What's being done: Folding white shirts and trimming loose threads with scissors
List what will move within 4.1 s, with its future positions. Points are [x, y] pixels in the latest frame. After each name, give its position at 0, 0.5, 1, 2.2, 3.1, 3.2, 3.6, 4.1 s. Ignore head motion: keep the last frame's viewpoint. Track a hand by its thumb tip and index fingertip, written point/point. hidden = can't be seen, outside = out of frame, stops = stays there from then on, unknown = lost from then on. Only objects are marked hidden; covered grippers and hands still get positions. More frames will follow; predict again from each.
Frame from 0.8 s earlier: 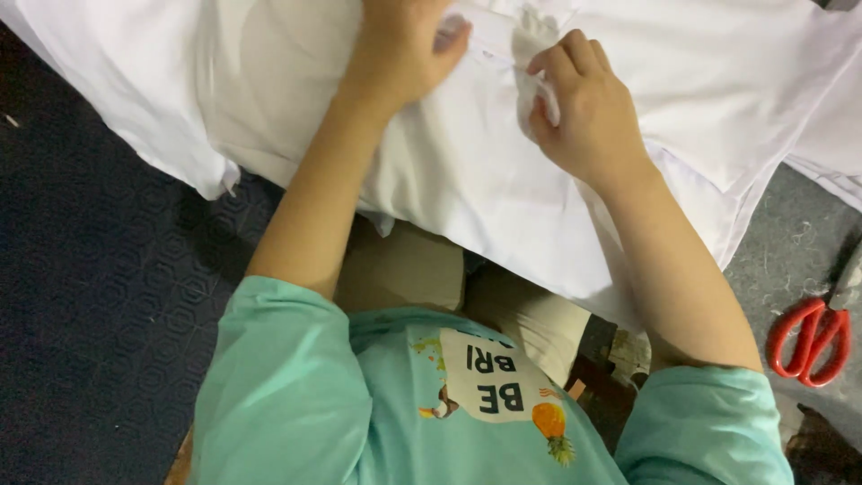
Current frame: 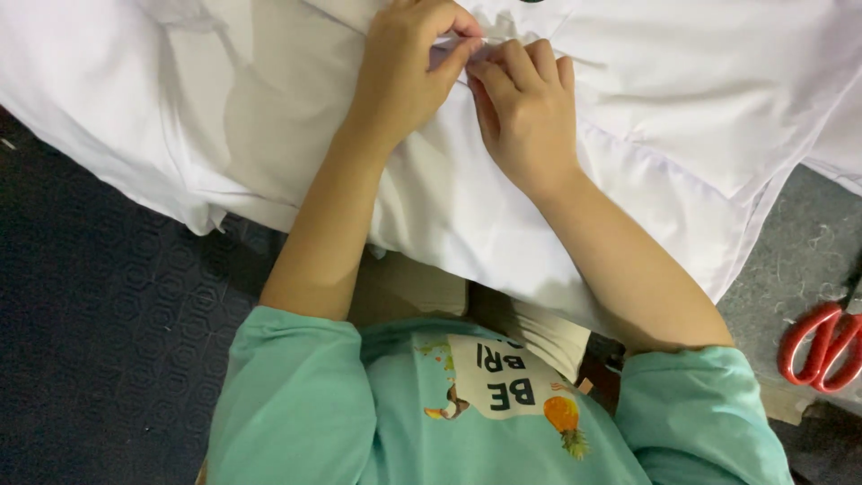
white shirt with badge: [451, 141] [447, 145] [447, 145] [449, 151] [452, 150] [453, 150] [454, 150] [446, 103]
left hand: [477, 40]/[477, 41] [467, 41]/[473, 43] [467, 42]/[483, 40] [462, 72]/[475, 61] [462, 60]/[466, 64] [464, 61]/[468, 64] [467, 60]/[469, 69] [456, 64]/[465, 31]
right hand: [476, 70]/[473, 63] [481, 81]/[470, 70] [475, 79]/[480, 82] [489, 60]/[505, 75] [503, 57]/[503, 80] [506, 62]/[505, 79] [506, 63]/[501, 80] [534, 75]/[546, 31]

